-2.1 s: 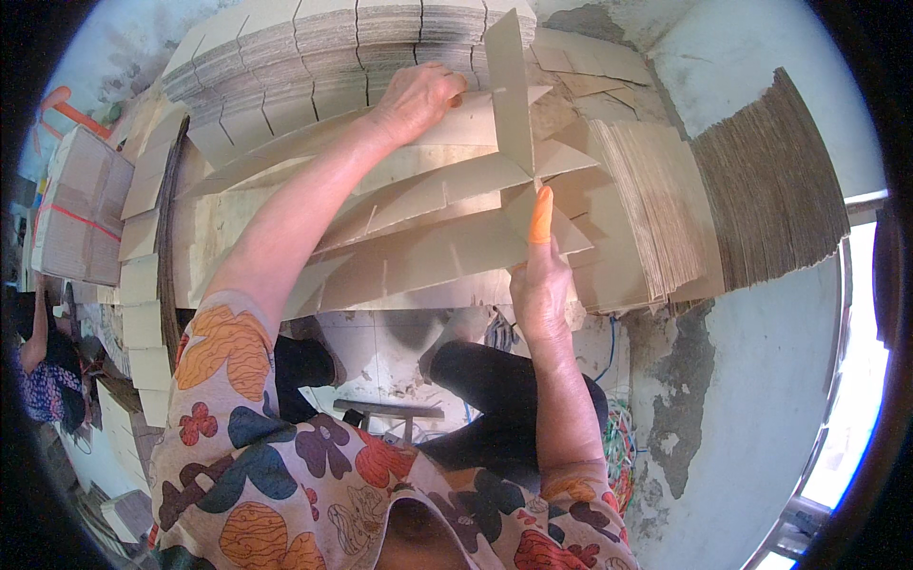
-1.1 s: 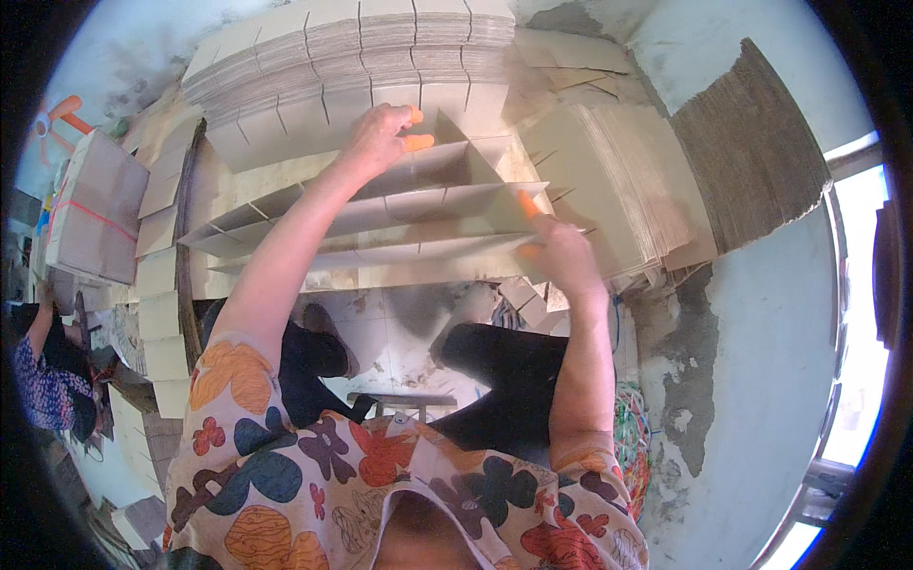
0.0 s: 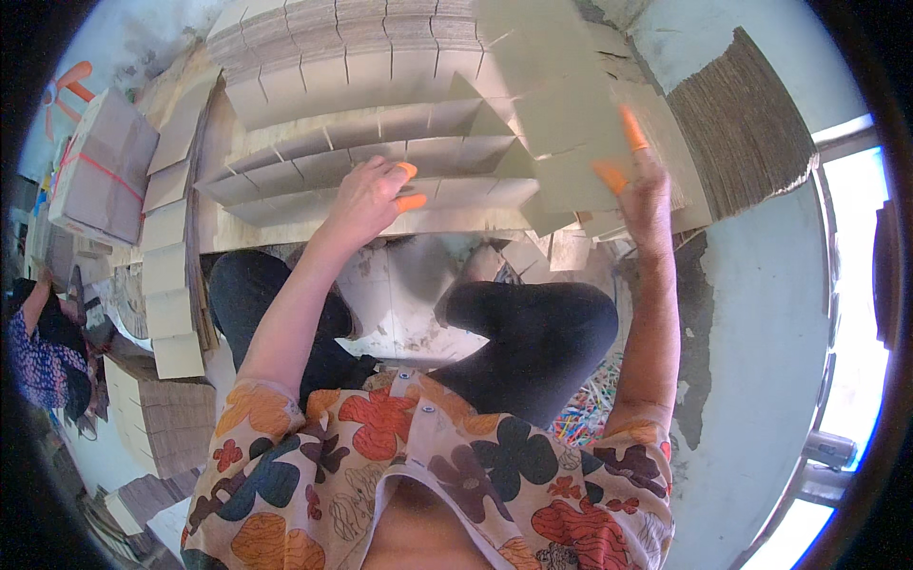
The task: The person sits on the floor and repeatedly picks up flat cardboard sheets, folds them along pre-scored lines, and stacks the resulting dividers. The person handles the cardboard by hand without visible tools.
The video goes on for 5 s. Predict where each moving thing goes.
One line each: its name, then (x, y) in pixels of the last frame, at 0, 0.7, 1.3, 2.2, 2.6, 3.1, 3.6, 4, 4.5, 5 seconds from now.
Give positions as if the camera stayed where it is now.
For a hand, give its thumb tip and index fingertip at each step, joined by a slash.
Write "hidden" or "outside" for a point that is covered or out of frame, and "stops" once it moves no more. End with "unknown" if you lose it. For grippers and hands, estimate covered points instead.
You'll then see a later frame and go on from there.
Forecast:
cardboard divider grid: (385, 164) (364, 168) (364, 166) (377, 169) (377, 166) (380, 160) (384, 166) (394, 163) stops
short slotted cardboard strip: (549, 111) (502, 123) (494, 127) (466, 140) (467, 137) (465, 132) (454, 144) (459, 157) stops
short slotted cardboard strip: hidden hidden hidden hidden hidden hidden hidden (578, 142) (592, 149) (620, 88)
left hand: (417, 196)/(409, 176) (420, 205)/(415, 192) (446, 204)/(435, 193) (409, 143)/(404, 143) (449, 201)/(442, 192) (451, 189)/(439, 183) (416, 145)/(406, 141) (399, 148)/(383, 127) (370, 173)/(354, 155) (382, 192)/(364, 173)
right hand: (601, 165)/(628, 111) (554, 179)/(563, 116) (540, 180)/(547, 120) (515, 183)/(499, 129) (515, 192)/(503, 131) (511, 193)/(500, 139) (497, 201)/(484, 151) (591, 173)/(607, 153) (624, 189)/(641, 180) (648, 137)/(663, 135)

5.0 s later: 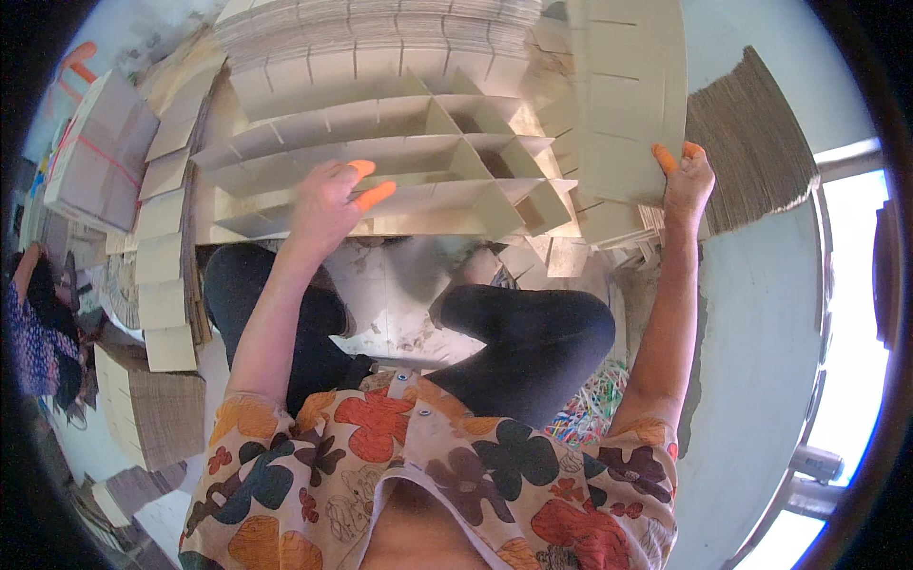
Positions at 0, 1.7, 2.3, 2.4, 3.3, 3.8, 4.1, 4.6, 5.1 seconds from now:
cardboard divider grid: (392, 160) (344, 160) (353, 161) (352, 163) (344, 162) (352, 158) (356, 158) (377, 161) (394, 163)
short slotted cardboard strip: (468, 157) (468, 157) (468, 157) (468, 157) (468, 157) (468, 157) (468, 157) (472, 146) (490, 161)
short slotted cardboard strip: (631, 100) (416, 140) (412, 156) (412, 156) hidden hidden hidden (413, 137) (433, 137)
short slotted cardboard strip: (588, 178) (588, 178) (588, 178) (497, 137) (371, 128) (370, 129) (370, 146) (350, 151) (365, 169)
left hand: (387, 191)/(370, 170) (403, 191)/(400, 190) (412, 194)/(401, 180) (406, 198)/(391, 178) (362, 200)/(349, 196) (366, 196)/(354, 192) (366, 193)/(358, 187) (363, 197)/(361, 190) (357, 201)/(352, 192)
right hand: (656, 150)/(670, 149) (456, 159)/(457, 143) (498, 144)/(511, 117) (525, 155)/(548, 124) (412, 123)/(411, 76) (403, 129)/(396, 91) (381, 146)/(377, 113) (385, 172)/(383, 160) (436, 166)/(432, 153)

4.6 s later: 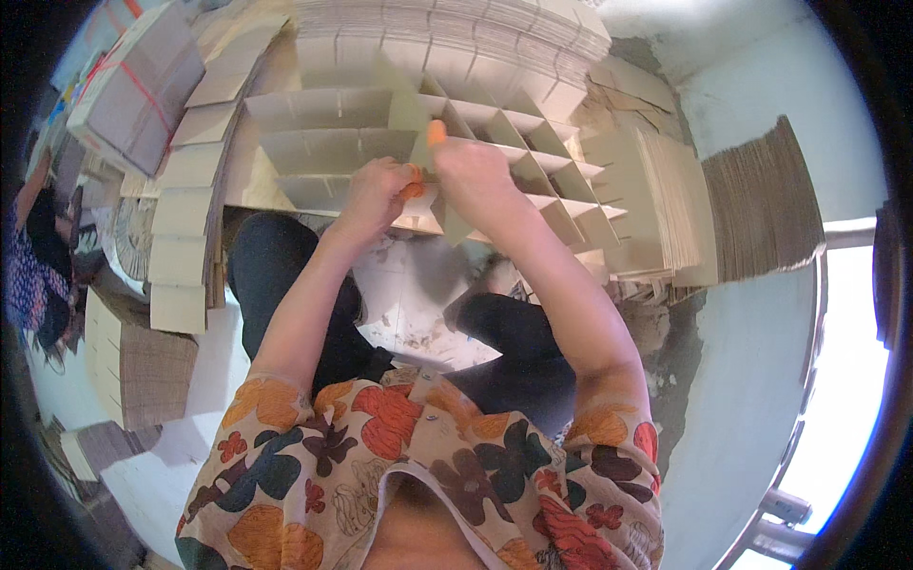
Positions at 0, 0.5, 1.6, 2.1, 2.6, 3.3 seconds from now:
cardboard divider grid: (428, 157) (443, 162) (434, 156) (434, 156) (434, 156) (383, 155)
short slotted cardboard strip: (525, 162) (546, 181) (529, 171) (529, 171) (529, 171) hidden
short slotted cardboard strip: (474, 142) (492, 146) (482, 166) (482, 166) (482, 166) hidden
short slotted cardboard strip: (419, 142) (429, 164) (430, 161) (430, 161) (430, 161) hidden
short slotted cardboard strip: (628, 199) (628, 199) (643, 194) (634, 159) (646, 161) (399, 115)
left hand: (416, 190)/(415, 182) (411, 192)/(408, 183) (405, 194)/(398, 173) (389, 190)/(379, 170) (369, 186)/(355, 167) (340, 190)/(333, 186)
right hand: (448, 170)/(448, 159) (493, 174)/(491, 162) (652, 229)/(669, 224) (668, 210)/(673, 212) (683, 213)/(682, 209) (445, 164)/(455, 104)

